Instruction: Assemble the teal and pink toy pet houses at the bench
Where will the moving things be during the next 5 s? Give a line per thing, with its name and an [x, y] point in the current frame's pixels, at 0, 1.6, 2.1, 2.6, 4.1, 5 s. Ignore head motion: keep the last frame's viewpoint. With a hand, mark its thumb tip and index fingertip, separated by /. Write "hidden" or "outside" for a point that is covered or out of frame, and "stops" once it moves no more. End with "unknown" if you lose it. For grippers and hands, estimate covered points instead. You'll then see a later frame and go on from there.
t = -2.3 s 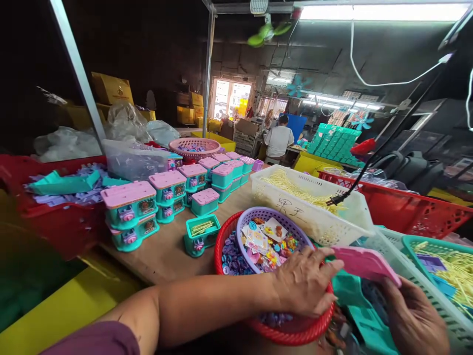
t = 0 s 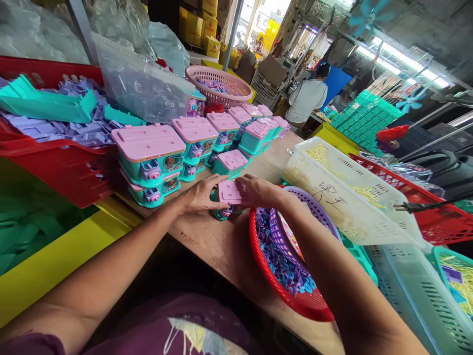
pink toy house lid: [231, 191] [232, 175] [223, 194] [217, 192] [219, 191] [233, 168]
teal toy house filled with yellow sticks: [223, 208] [225, 201] [216, 209] [214, 209] [214, 207] [224, 188]
left hand: [230, 207]/[233, 177] [219, 209]/[213, 170] [215, 209]/[217, 178] [221, 204]/[221, 177] [208, 213]/[191, 183] [235, 192]/[225, 151]
right hand: [239, 208]/[234, 184] [228, 191]/[225, 165] [235, 210]/[218, 175] [234, 211]/[215, 188] [225, 207]/[231, 187] [241, 183]/[239, 158]

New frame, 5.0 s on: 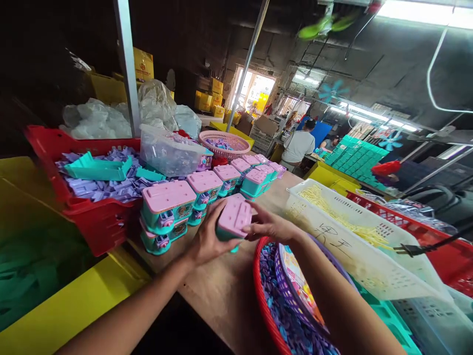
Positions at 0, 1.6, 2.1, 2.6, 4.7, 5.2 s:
pink toy house lid: [236, 214] [244, 184] stops
teal toy house filled with yellow sticks: [229, 234] [241, 196] stops
left hand: [239, 238]/[229, 201] [244, 218]/[232, 198] unknown

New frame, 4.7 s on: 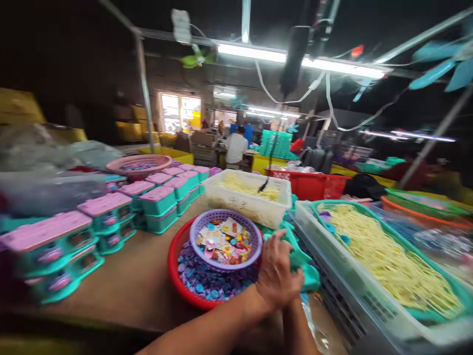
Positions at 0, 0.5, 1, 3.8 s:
teal toy house body: hidden hidden [216, 245] [204, 198]
left hand: [297, 268]/[295, 253] [307, 264]/[307, 249] [220, 272]/[215, 217] [203, 189]/[203, 193]

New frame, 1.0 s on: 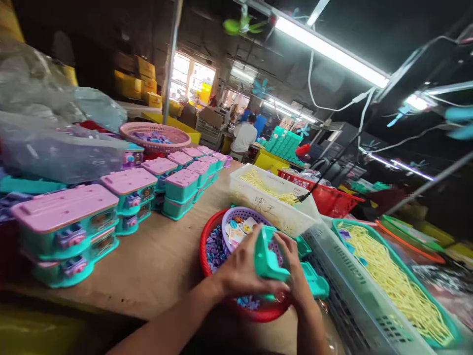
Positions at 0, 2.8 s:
teal toy house body: [269, 258] [233, 194]
left hand: [283, 293]/[261, 224] [235, 184]/[231, 187]

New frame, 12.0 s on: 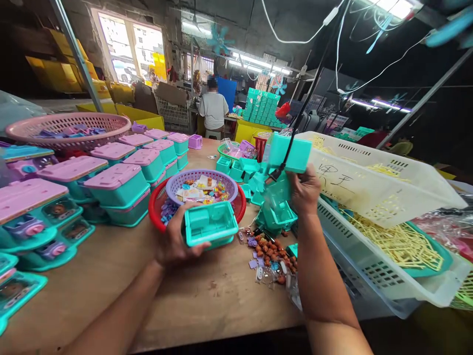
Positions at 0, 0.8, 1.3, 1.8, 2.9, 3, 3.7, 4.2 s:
teal toy house body: [211, 224] [175, 208] [148, 253] [115, 281] [225, 277] [214, 278] [209, 277] [211, 275]
teal toy house body: [289, 154] [151, 246] stops
teal toy house body: [278, 212] [278, 212] [261, 240] [188, 232] [193, 234] stops
left hand: [207, 242]/[200, 208] [169, 215]/[161, 192] [149, 267]/[129, 236] [123, 310]/[94, 263] [223, 309]/[204, 256] [215, 305]/[206, 263] [221, 293]/[215, 260] [221, 291]/[211, 255]
right hand: [289, 171]/[289, 175] [240, 230]/[245, 215] [252, 257]/[254, 258] [179, 250]/[189, 236] [269, 259]/[240, 243] [260, 260]/[246, 239] [185, 308]/[207, 260] [186, 300]/[208, 262]

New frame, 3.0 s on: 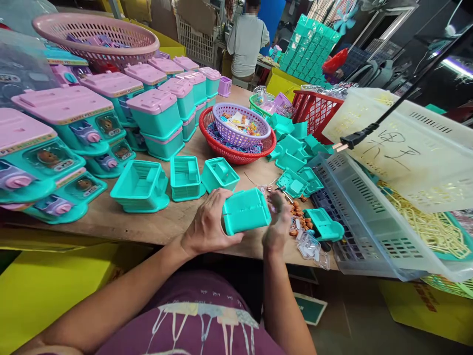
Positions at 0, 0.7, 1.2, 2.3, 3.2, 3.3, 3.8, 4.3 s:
teal toy house body: [246, 211] [238, 211] [240, 210] [240, 217] [228, 226] stops
left hand: [245, 230]/[241, 198] [246, 225]/[244, 200] [244, 224]/[241, 195] [245, 231]/[241, 196] [224, 237]/[237, 206] [219, 230]/[233, 205] [215, 218]/[228, 203] [219, 221]/[230, 205]
right hand: [293, 206]/[277, 188] [221, 226]/[237, 198] [220, 221]/[237, 200] [255, 212]/[252, 196] [250, 229]/[239, 208] [244, 223]/[236, 204] [239, 210]/[233, 198] [242, 212]/[235, 201]

